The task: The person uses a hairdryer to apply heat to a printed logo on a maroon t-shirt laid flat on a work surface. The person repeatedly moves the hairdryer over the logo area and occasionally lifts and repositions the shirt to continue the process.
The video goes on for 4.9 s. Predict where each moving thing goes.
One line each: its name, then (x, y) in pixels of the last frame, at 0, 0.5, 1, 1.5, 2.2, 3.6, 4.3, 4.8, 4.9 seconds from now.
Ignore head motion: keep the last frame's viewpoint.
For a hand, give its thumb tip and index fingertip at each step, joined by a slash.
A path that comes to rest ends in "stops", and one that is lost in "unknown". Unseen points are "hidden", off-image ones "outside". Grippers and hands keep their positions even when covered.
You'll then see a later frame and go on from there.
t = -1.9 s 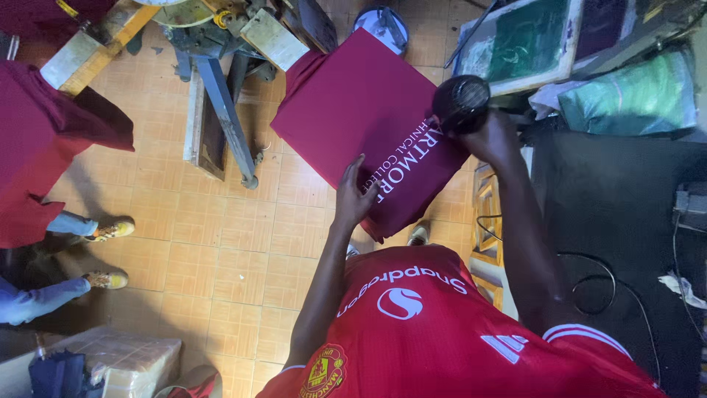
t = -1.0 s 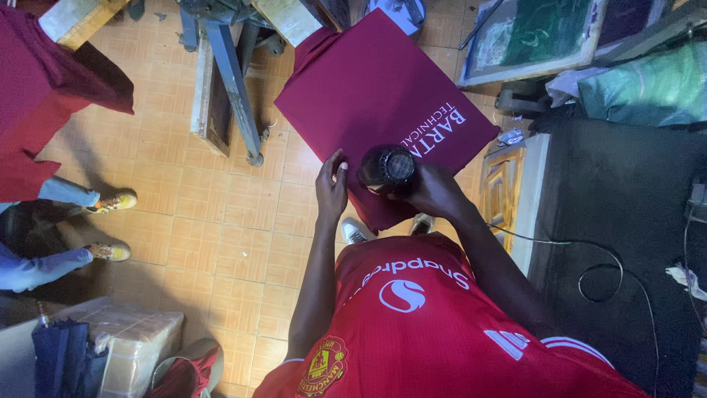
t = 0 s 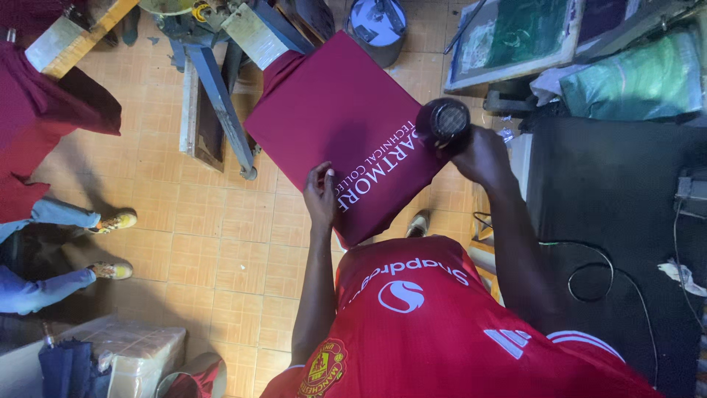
black hairdryer: (444, 124) (385, 170) (350, 210) (419, 155) (418, 164) (398, 145) (417, 124) (371, 184) (360, 198)
left hand: (329, 171)/(329, 162) (310, 177)/(312, 170) (304, 182)/(306, 174) (316, 184)/(317, 175) (311, 186)/(311, 178) (309, 188)/(309, 176) (314, 192)/(312, 182) (314, 184)/(313, 174) (314, 184)/(312, 173)
right hand: (446, 152)/(459, 145) (385, 194)/(404, 186) (363, 227)/(373, 217) (418, 181)/(436, 177) (413, 189)/(427, 178) (395, 172)/(406, 158) (411, 148)/(432, 141) (386, 207)/(389, 192) (377, 216)/(379, 202)

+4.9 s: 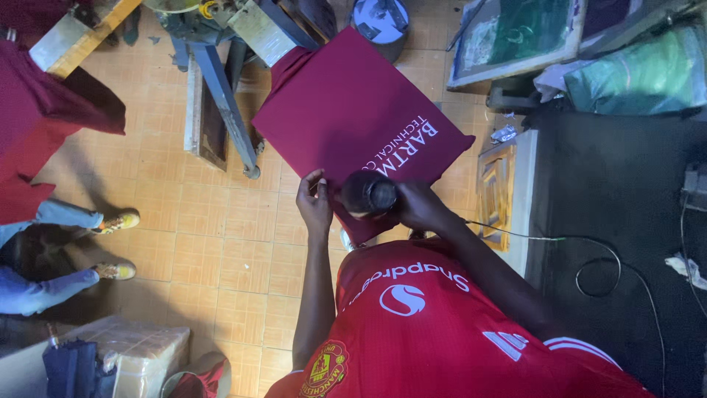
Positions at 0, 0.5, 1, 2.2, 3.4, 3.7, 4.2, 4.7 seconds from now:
black hairdryer: (369, 195) (443, 151) (451, 162) (458, 125) (424, 147) (430, 145) (463, 127) (480, 111)
maroon printed t-shirt: (357, 128) (359, 132) (363, 129) (357, 130) (341, 135) (273, 176) outside outside
left hand: (322, 181)/(320, 171) (327, 187)/(327, 180) (326, 196)/(329, 185) (322, 188)/(318, 202) (324, 181)/(323, 177) (324, 178)/(322, 175) (338, 170)/(338, 168) (350, 166)/(352, 163)
right hand: (386, 213)/(388, 199) (437, 174)/(449, 163) (439, 184)/(456, 170) (452, 147)/(467, 144) (435, 164)/(440, 152) (417, 174)/(418, 165) (435, 154)/(434, 152) (455, 143)/(467, 136)

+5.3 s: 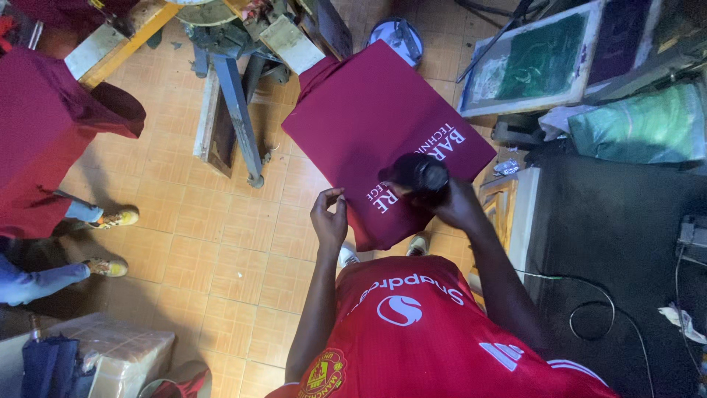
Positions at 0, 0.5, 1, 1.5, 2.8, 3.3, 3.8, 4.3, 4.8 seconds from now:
black hairdryer: (419, 177) (476, 125) (444, 157) (375, 204) (432, 191) (371, 222) (446, 176) (445, 187) (387, 218)
maroon printed t-shirt: (383, 138) (377, 144) (370, 149) (372, 148) (368, 154) stops
left hand: (340, 198)/(341, 192) (343, 199)/(344, 192) (336, 198)/(336, 189) (332, 201)/(332, 194) (336, 207)/(336, 198) (319, 211)/(319, 204) (322, 212)/(323, 205) (319, 216)/(319, 206) (329, 211)/(327, 201)
right hand: (422, 203)/(430, 183) (459, 148)/(477, 147) (445, 188)/(456, 163) (379, 227)/(393, 216) (431, 215)/(444, 204) (380, 246)/(386, 231) (439, 199)/(449, 191) (434, 212)/(451, 196) (385, 237)/(392, 215)

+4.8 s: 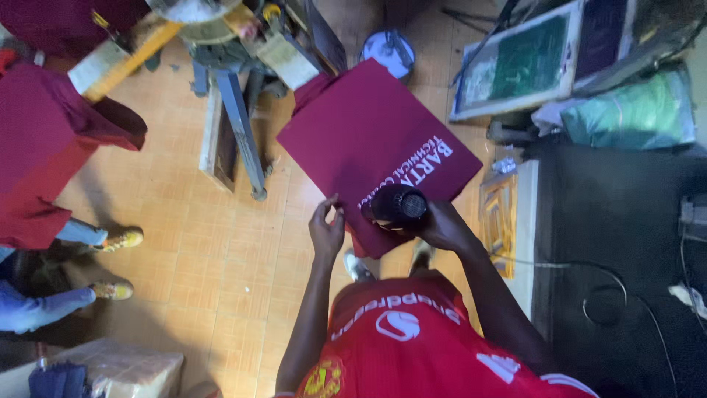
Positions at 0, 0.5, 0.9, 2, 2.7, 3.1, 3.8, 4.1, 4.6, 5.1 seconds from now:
black hairdryer: (399, 208) (454, 142) (436, 167) (463, 155) (437, 175) (464, 171) (407, 206) (438, 199) (452, 193) (431, 199)
maroon printed t-shirt: (376, 150) (379, 163) (383, 152) (369, 151) (370, 151) (371, 153) (339, 178) (260, 216) (136, 158) (136, 158)
left hand: (340, 209)/(338, 198) (357, 222)/(335, 202) (353, 226)/(332, 209) (340, 225)/(342, 219) (334, 227)/(337, 219) (335, 222)/(338, 215) (329, 225)/(325, 216) (337, 220)/(334, 213) (389, 221)/(383, 193) (418, 241)/(398, 196)
right hand: (398, 227)/(403, 206) (453, 169)/(462, 166) (435, 197)/(443, 170) (458, 176)/(472, 174) (442, 197)/(449, 189) (452, 191)/(470, 189) (410, 225)/(422, 222) (417, 220)/(422, 215) (424, 218)/(433, 213) (433, 217)/(445, 211)

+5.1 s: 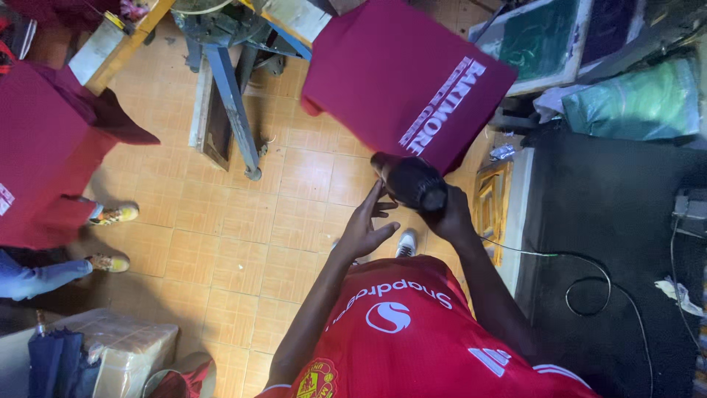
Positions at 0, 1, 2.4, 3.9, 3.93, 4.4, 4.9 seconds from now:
black hairdryer: (413, 184) (447, 107) (371, 167) (463, 119) (460, 121) (399, 169) (365, 177)
maroon printed t-shirt: (403, 83) (367, 115) (363, 126) stops
left hand: (396, 226)/(378, 180) (392, 176)/(391, 147) (330, 191)/(325, 176) (328, 196)/(331, 187) (328, 196)/(331, 187) (323, 188)/(320, 180) (317, 189)/(316, 179)
right hand: (414, 202)/(427, 197) (435, 140)/(453, 131) (369, 198)/(388, 186) (448, 147)/(466, 145) (446, 151)/(464, 148) (397, 196)/(423, 190) (365, 206)/(388, 195)

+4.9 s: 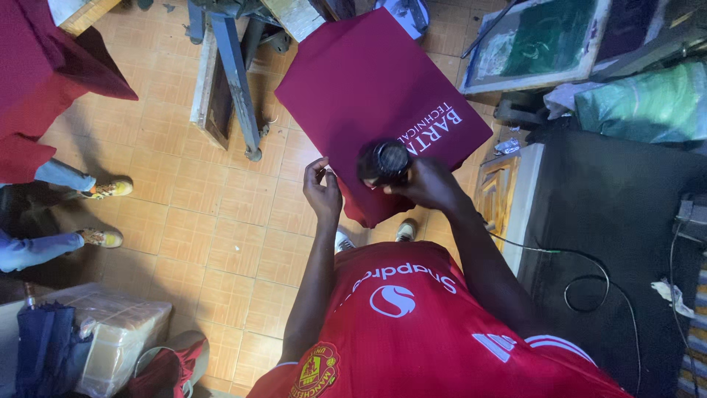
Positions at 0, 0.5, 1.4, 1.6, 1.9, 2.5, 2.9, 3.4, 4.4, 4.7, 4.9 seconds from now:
black hairdryer: (383, 164) (456, 96) (457, 127) (445, 140) (415, 154) (418, 160) (482, 107) (382, 161) (438, 146) (468, 130) (452, 140)
maroon printed t-shirt: (378, 111) (375, 112) (371, 115) (374, 116) (374, 114) (373, 114) (371, 115) (374, 112) (374, 116) (348, 131) (290, 165)
right hand: (382, 193)/(405, 183) (447, 129)/(465, 125) (454, 159)/(468, 151) (440, 169)/(462, 162) (408, 183)/(430, 174) (427, 184)/(437, 175) (468, 130)/(480, 129) (382, 191)/(395, 174) (441, 171)/(451, 169) (456, 157)/(471, 153) (431, 164)/(434, 159)

